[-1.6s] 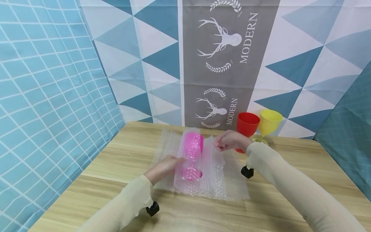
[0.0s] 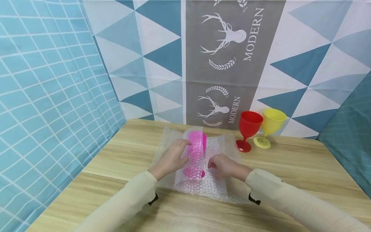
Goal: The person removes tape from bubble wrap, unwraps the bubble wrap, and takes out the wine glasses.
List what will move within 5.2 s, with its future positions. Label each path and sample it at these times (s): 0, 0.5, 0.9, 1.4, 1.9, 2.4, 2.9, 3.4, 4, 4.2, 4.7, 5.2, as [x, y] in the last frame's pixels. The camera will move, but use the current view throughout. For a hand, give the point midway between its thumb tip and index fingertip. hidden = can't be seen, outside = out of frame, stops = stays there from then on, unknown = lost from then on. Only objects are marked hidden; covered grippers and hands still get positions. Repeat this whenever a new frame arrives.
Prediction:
clear bubble wrap sheet: [201, 165] [202, 166] [202, 165] [201, 165] [199, 166] [197, 165] [195, 164] [190, 164] stops
left hand: [186, 152] [195, 156] [198, 161] [194, 159] [186, 161] [177, 162] [167, 157] [155, 151] [148, 154] [147, 154] [152, 162] [153, 162]

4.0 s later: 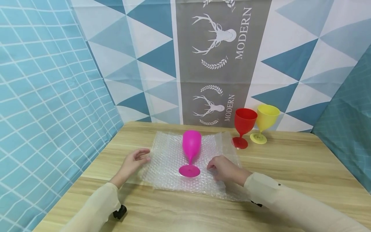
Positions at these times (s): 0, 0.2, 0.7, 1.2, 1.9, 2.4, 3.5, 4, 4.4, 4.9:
left hand: [145, 155] [144, 155] [150, 162] stops
right hand: [208, 176] [207, 176] [207, 177] [207, 176] [205, 168] [204, 163] [196, 133] [194, 133] [187, 134] [184, 133]

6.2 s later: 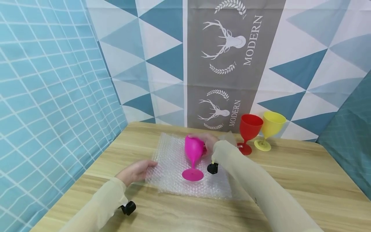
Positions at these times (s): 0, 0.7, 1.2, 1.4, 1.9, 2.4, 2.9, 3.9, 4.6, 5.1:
pink plastic wine glass: [194, 155] [190, 155] [190, 157] [191, 158] [193, 162] [195, 165] [197, 166] [203, 168] [217, 159] [228, 154]
right hand: [188, 138] [185, 138] [184, 140] [185, 141] [189, 145] [192, 150] [194, 153] [198, 163] [213, 154] [225, 149]

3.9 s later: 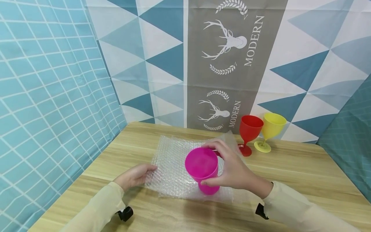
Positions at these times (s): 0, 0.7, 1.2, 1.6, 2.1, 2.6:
pink plastic wine glass: [203, 169] [217, 161] [228, 156] [240, 149] [257, 143] [269, 141]
right hand: [198, 165] [213, 156] [226, 151] [238, 143] [259, 136] [270, 134]

